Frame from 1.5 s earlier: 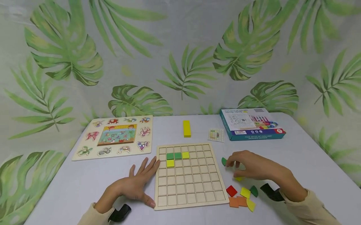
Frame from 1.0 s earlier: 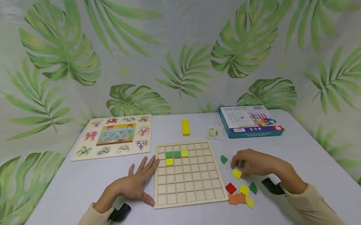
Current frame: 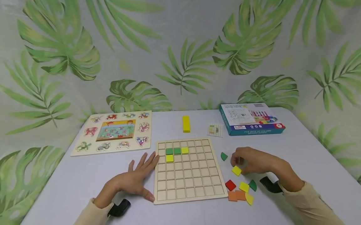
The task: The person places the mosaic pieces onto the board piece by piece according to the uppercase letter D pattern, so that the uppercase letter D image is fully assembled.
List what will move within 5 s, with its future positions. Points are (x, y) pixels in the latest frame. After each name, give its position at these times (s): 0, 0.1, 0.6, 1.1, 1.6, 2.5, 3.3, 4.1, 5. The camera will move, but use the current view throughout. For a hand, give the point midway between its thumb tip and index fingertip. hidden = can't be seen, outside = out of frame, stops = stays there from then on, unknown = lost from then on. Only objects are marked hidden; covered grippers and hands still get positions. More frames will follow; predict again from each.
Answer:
yellow square tile: (236, 170) (236, 170) (228, 164) (207, 157) (183, 159) (171, 165) stops
right hand: (237, 171) (237, 171) (230, 166) (211, 159) (187, 161) (177, 165) (175, 166) (176, 164) (214, 168)

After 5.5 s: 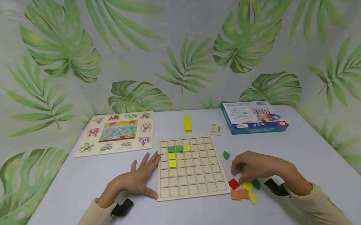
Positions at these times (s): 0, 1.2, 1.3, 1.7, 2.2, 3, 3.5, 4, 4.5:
yellow square tile: (248, 186) (241, 179) (238, 174) (236, 169) (235, 167) (216, 164) (193, 165) (177, 167) (173, 171)
right hand: (236, 178) (240, 177) (237, 173) (239, 169) (234, 166) (219, 166) (197, 166) (181, 167) (178, 171)

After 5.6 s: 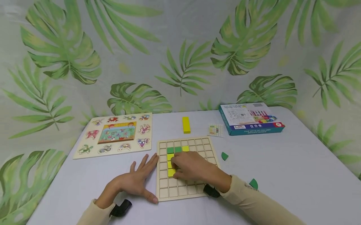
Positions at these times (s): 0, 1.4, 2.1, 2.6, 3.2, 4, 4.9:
orange square tile: (233, 195) (233, 195) (233, 195) (233, 195) (233, 195) (233, 195) (224, 185)
right hand: (177, 172) (224, 180) (231, 184) (232, 187) (236, 193) (236, 197) (228, 186)

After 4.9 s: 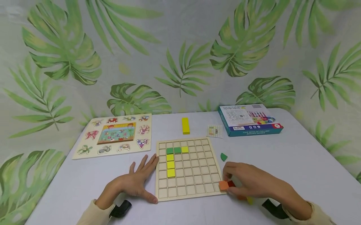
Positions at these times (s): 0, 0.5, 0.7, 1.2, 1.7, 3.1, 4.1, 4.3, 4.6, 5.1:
orange square tile: (223, 186) (214, 177) (207, 174) (187, 172) (176, 178) (171, 181) stops
right hand: (227, 187) (217, 177) (212, 175) (192, 172) (180, 176) (177, 180) (174, 182) (174, 182) (175, 182) (186, 182)

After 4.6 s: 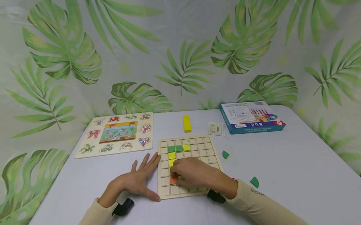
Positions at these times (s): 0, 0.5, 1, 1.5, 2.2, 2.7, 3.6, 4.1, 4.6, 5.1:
orange square tile: (244, 194) (244, 194) (244, 194) (244, 194) (243, 193) (242, 189) (224, 178) (209, 175) (195, 175) (184, 178)
right hand: (177, 180) (188, 181) (216, 182) (238, 191) (245, 196) (242, 191) (226, 179) (211, 177) (198, 176) (187, 178)

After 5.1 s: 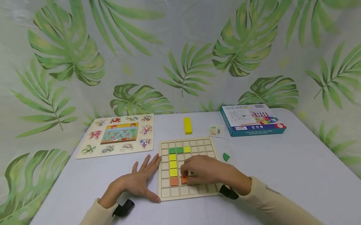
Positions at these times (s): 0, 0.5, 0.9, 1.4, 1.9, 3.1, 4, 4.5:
yellow quarter-circle tile: (252, 197) (252, 197) (252, 197) (252, 197) (252, 197) (252, 197) (248, 193) (241, 183)
right hand: (188, 180) (185, 181) (184, 181) (183, 181) (190, 176) (245, 187) (247, 194) (238, 185)

